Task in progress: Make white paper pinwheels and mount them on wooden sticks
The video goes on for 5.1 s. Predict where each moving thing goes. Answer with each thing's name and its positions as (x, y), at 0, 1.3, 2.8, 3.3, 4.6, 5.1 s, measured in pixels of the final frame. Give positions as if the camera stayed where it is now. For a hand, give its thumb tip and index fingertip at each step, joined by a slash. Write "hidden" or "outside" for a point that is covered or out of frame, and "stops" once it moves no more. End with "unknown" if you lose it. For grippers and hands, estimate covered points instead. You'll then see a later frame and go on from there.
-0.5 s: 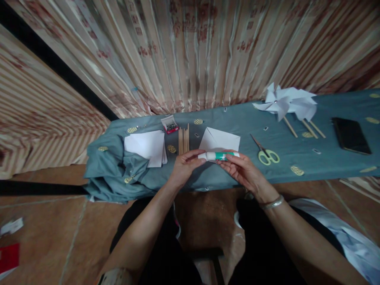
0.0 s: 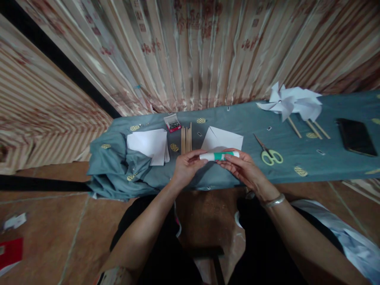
green and white glue stick: (219, 157) (190, 154) (177, 151) stops
left hand: (209, 162)/(207, 153) (188, 161)/(186, 155) (225, 163)/(224, 165) (224, 167)/(225, 167) (223, 164)/(228, 164) (223, 164)/(227, 163)
right hand: (224, 156)/(223, 153) (215, 163)/(213, 155) (236, 162)/(232, 156) (234, 164)/(233, 164) (232, 160)/(230, 161) (233, 160)/(225, 155)

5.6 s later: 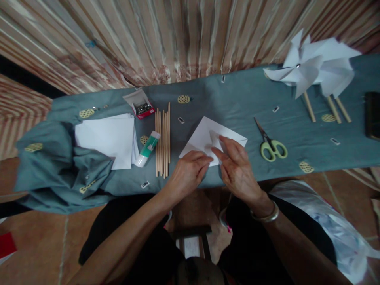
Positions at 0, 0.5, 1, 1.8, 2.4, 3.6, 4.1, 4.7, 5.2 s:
white pinwheel paper with diagonal cuts: (213, 146) (213, 145) (214, 147) (218, 155) (220, 154) (218, 153) stops
left hand: (209, 164)/(214, 162) (210, 169)/(214, 163) (209, 167)/(213, 163) (198, 161)/(208, 155) (219, 181)/(218, 177) (218, 182)/(224, 174) stops
right hand: (222, 162)/(208, 149) (218, 161)/(205, 148) (237, 143)/(233, 126) (243, 158)/(245, 145) (248, 164)/(240, 157) (229, 161)/(224, 156) (232, 164)/(218, 160) (230, 165)/(216, 157) (223, 167)/(211, 158)

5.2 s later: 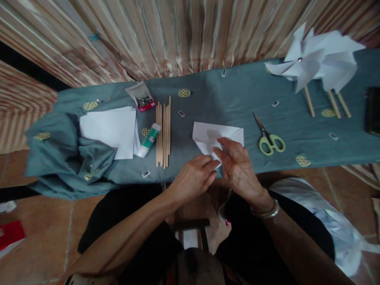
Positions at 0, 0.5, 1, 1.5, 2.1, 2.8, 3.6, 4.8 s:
left hand: (215, 173)/(219, 166) (212, 174)/(216, 168) (213, 173)/(216, 167) (197, 157)/(205, 155) (218, 176)/(219, 166) (214, 174)/(214, 172) (212, 174)/(211, 174) (211, 174)/(213, 170)
right hand: (220, 159)/(210, 151) (216, 163)/(209, 150) (235, 138)/(232, 122) (240, 143)/(237, 134) (234, 153)/(234, 148) (240, 153)/(233, 149) (233, 168)/(228, 164) (224, 162)/(220, 160)

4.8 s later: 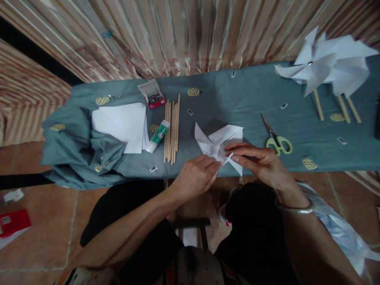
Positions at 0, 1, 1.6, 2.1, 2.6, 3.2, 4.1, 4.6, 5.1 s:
white pinwheel paper with diagonal cuts: (218, 146) (217, 145) (217, 144) (216, 144) (216, 144) (215, 143) (220, 147) (224, 152) (223, 150)
left hand: (217, 171)/(219, 168) (218, 171)/(221, 166) (217, 170)/(220, 165) (218, 169)/(220, 165) (217, 169)/(220, 166) (215, 173)/(218, 167) (213, 172)/(217, 166) (207, 156)/(210, 154) (221, 178)/(220, 169)
right hand: (232, 160)/(227, 158) (223, 153)/(222, 153) (222, 152)/(220, 155) (221, 153)/(218, 155) (221, 155)/(214, 150) (221, 162)/(213, 150) (239, 137)/(233, 121) (249, 150)/(248, 137) (243, 160)/(244, 148)

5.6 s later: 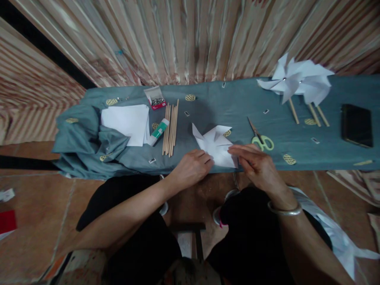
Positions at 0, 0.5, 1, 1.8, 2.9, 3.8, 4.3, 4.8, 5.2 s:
left hand: (211, 166)/(208, 167) (209, 166)/(207, 166) (210, 168)/(207, 168) (212, 169)/(217, 164) (212, 167)/(215, 164) (211, 169)/(214, 165) (212, 169)/(214, 165) (201, 154)/(204, 150) (208, 159)/(215, 154)
right hand: (240, 157)/(227, 152) (237, 163)/(228, 158) (234, 164)/(228, 163) (217, 149)/(215, 151) (216, 149)/(214, 147) (215, 149)/(212, 148) (221, 156)/(209, 150) stops

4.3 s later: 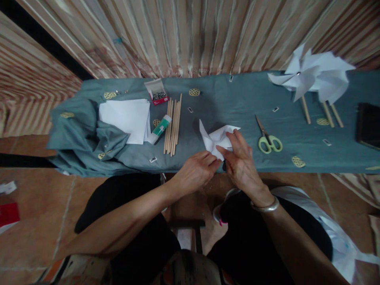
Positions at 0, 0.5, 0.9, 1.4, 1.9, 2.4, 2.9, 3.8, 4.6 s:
left hand: (216, 170)/(218, 166) (206, 154)/(208, 149) (212, 160)/(219, 154) (209, 153)/(216, 149) (210, 154)/(217, 151) stops

